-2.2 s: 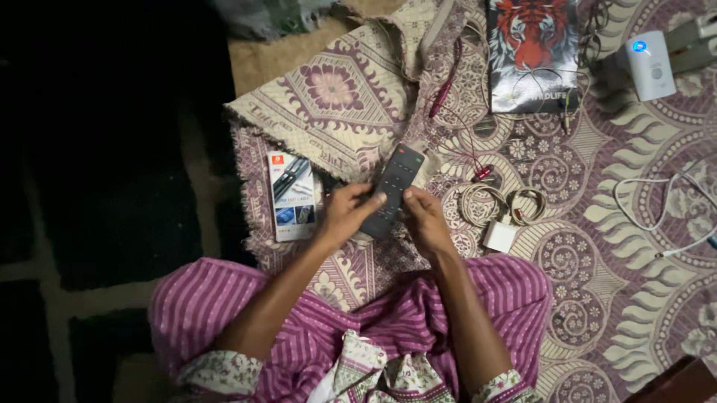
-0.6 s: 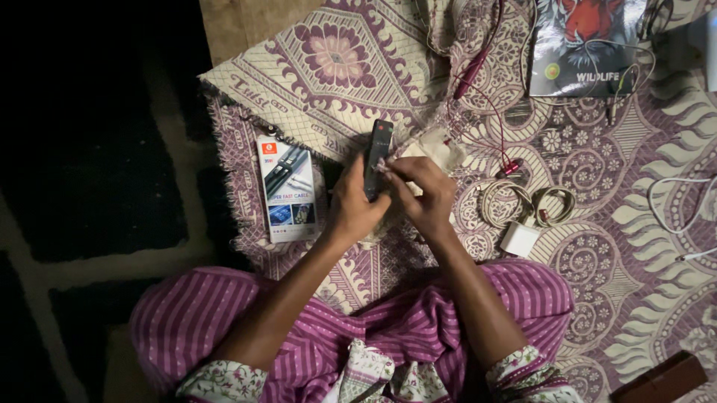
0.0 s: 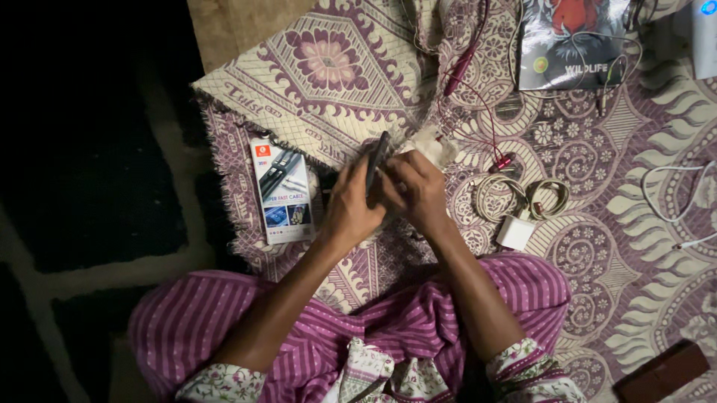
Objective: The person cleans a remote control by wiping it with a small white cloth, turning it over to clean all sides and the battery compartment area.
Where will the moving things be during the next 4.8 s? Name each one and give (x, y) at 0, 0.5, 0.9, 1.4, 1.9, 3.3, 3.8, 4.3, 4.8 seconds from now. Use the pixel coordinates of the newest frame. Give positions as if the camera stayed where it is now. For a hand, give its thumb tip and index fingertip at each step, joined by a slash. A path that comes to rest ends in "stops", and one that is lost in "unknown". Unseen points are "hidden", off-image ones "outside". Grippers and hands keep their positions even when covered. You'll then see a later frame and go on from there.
black remote control: (375, 168) (375, 170) (376, 172) (375, 172) (376, 170) (374, 161) (331, 159) (325, 158) (326, 156)
tiny white cleaning wad: (383, 169) (386, 161) (384, 161) (385, 161) (394, 159) (408, 149) (374, 138) (362, 143) (362, 142)
left hand: (381, 200)/(366, 143) (379, 202)/(367, 153) (387, 202)/(378, 157) (380, 207)/(370, 150) (365, 212)/(366, 150) (386, 196)/(375, 171) (342, 188)/(336, 138) (338, 185)/(334, 140) (338, 184)/(335, 142)
right hand: (384, 174)/(387, 160) (382, 171)/(388, 163) (387, 164)/(393, 164) (385, 167)/(392, 163) (396, 170)/(396, 166) (413, 153)/(416, 151) (380, 153)/(381, 140) (367, 156)/(367, 147) (368, 153)/(368, 146)

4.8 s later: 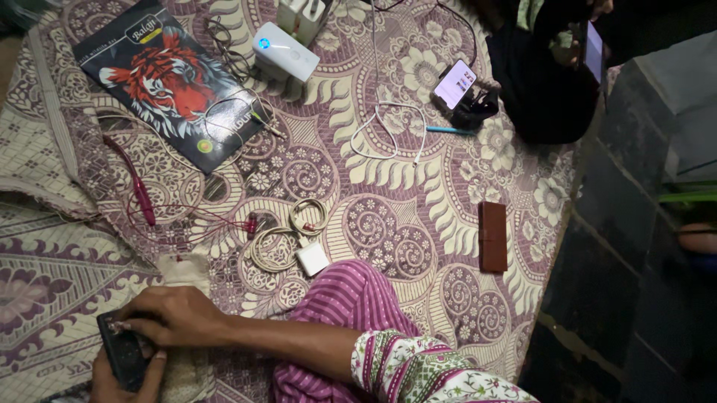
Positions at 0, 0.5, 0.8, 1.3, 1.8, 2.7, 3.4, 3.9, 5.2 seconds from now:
black remote control: (123, 351) (124, 351) (124, 351) (120, 353) (124, 352) (124, 355) (129, 351) (145, 366) (114, 371)
tiny white cleaning wad: (115, 327) (115, 329) (116, 329) (111, 329) (114, 329) (116, 331) (118, 328) hidden (133, 328)
left hand: (161, 357)/(122, 330) (162, 357)/(131, 332) (161, 360)/(122, 331) (160, 358)/(120, 329) (163, 359)/(118, 331) (163, 362)/(129, 333) (167, 358)/(129, 332) (165, 358)/(150, 353) (73, 386)/(122, 351)
right hand: (130, 329)/(128, 322) (128, 331)/(127, 323) (128, 333)/(127, 323) (124, 334)/(120, 322) (125, 335)/(123, 323) (127, 336)/(123, 324) (129, 333)/(126, 322) (144, 316)/(148, 305) (144, 330)/(141, 323)

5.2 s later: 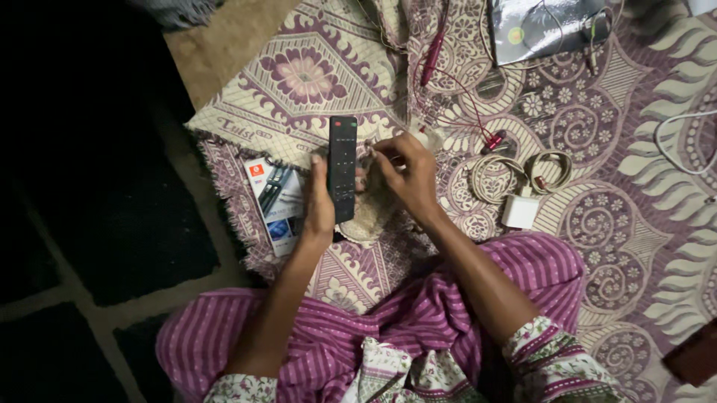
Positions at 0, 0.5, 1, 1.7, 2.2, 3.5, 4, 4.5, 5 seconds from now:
black remote control: (342, 169) (346, 171) (330, 161) (329, 162) (328, 161) (332, 161) (330, 159) (336, 162) (324, 152)
tiny white cleaning wad: (371, 149) (360, 163) (349, 177) (345, 188) (345, 187) hidden hidden hidden hidden
left hand: (320, 158)/(351, 158) (333, 165)/(349, 174) (313, 160)/(337, 156) (312, 164)/(340, 158) (314, 164)/(340, 164) (317, 162)/(343, 163) (317, 164)/(343, 161) (322, 165)/(346, 162) (314, 154)/(326, 156)
right hand: (376, 156)/(377, 149) (368, 167)/(366, 158) (361, 183)/(355, 173) (353, 194)/(353, 182) (350, 194)/(354, 180) (354, 191)/(356, 179) (351, 194)/(359, 183) (357, 189)/(368, 178) (361, 183)/(365, 162)

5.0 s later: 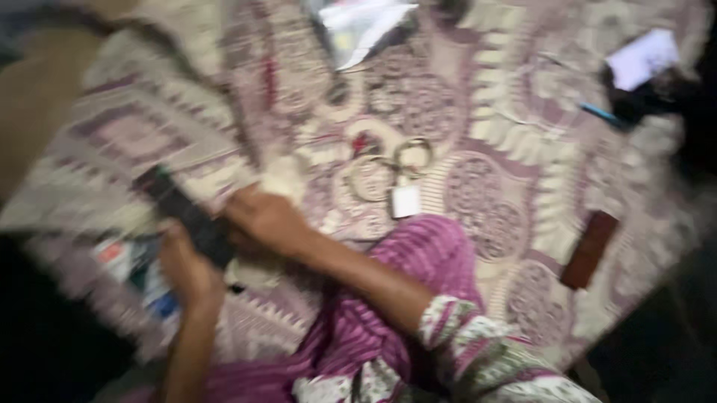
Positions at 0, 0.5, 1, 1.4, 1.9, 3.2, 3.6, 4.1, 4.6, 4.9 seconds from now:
black remote control: (187, 217) (176, 223) (168, 223) (167, 218) (166, 220) (169, 223) (169, 219) (177, 218) (194, 225) (194, 219)
left hand: (173, 225)/(194, 219) (189, 220)/(179, 205) (194, 224)/(180, 208) (195, 222)/(188, 213) (198, 229)/(194, 215) (195, 226)/(191, 217) (187, 220)/(187, 211) (177, 222)/(189, 211) (173, 231)/(191, 210) (182, 226)/(202, 206)
right hand: (233, 235)/(228, 215) (216, 227)/(218, 212) (224, 231)/(214, 212) (225, 232)/(213, 211) (220, 235)/(209, 214) (223, 233)/(214, 214) (225, 230)/(214, 209) (233, 226)/(224, 210) (232, 225)/(231, 216) (232, 234)/(220, 223)

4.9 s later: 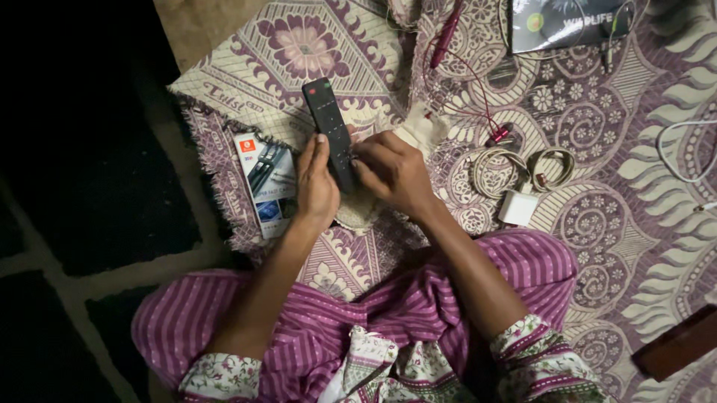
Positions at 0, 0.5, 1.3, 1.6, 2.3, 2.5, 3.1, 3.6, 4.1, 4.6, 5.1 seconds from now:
black remote control: (330, 135) (334, 135) (346, 140) (336, 134) (337, 132) (341, 135) (336, 135) (335, 132) (335, 119) (324, 117) (309, 114)
tiny white cleaning wad: (353, 159) (349, 167) (358, 160) (351, 174) (353, 170) (357, 166) hidden hidden hidden hidden hidden
left hand: (319, 138)/(340, 126) (332, 141)/(346, 128) (348, 151)/(357, 137) (337, 142)/(347, 127) (339, 147)/(347, 124) (337, 145)/(350, 126) (327, 141)/(345, 125) (324, 137)/(344, 122) (332, 136)/(347, 123) (313, 135)/(321, 140) (298, 122)/(312, 108)
right hand: (361, 164)/(357, 149) (352, 170)/(358, 160) (360, 165)/(364, 158) (355, 175)/(359, 170) (360, 169)/(361, 162) (363, 166)/(362, 158) (365, 173)/(359, 158) (370, 169)/(365, 149) (366, 178)/(361, 160) (365, 172)/(357, 157) (354, 166)/(348, 150)

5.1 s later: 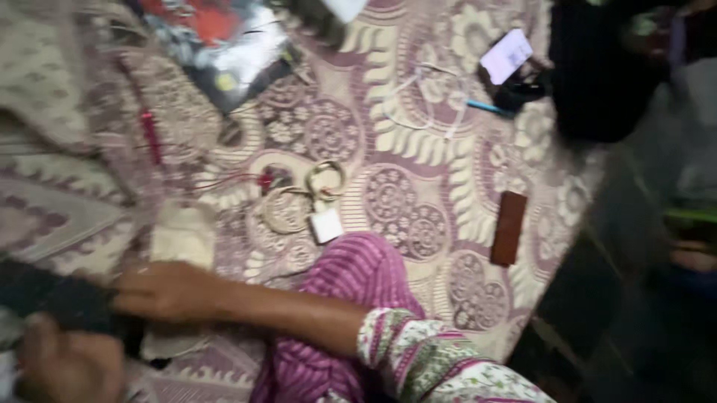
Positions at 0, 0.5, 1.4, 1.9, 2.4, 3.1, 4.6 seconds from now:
black remote control: (54, 302) (55, 309) (61, 307) (65, 322) (63, 320) (105, 315) (71, 316)
tiny white cleaning wad: hidden hidden hidden hidden (136, 255) (137, 297) (143, 329)
left hand: (38, 322)/(59, 290) (34, 301)/(61, 270) (25, 310)/(69, 272) (42, 301)/(72, 275) (54, 299)/(79, 285) (66, 333)/(108, 300) (45, 340)/(81, 297)
right hand: (139, 315)/(119, 307) (133, 308)/(115, 300) (134, 310)/(112, 302) (128, 311)/(106, 301) (150, 257)/(143, 250) (151, 291)/(142, 285) (159, 325)/(140, 326)

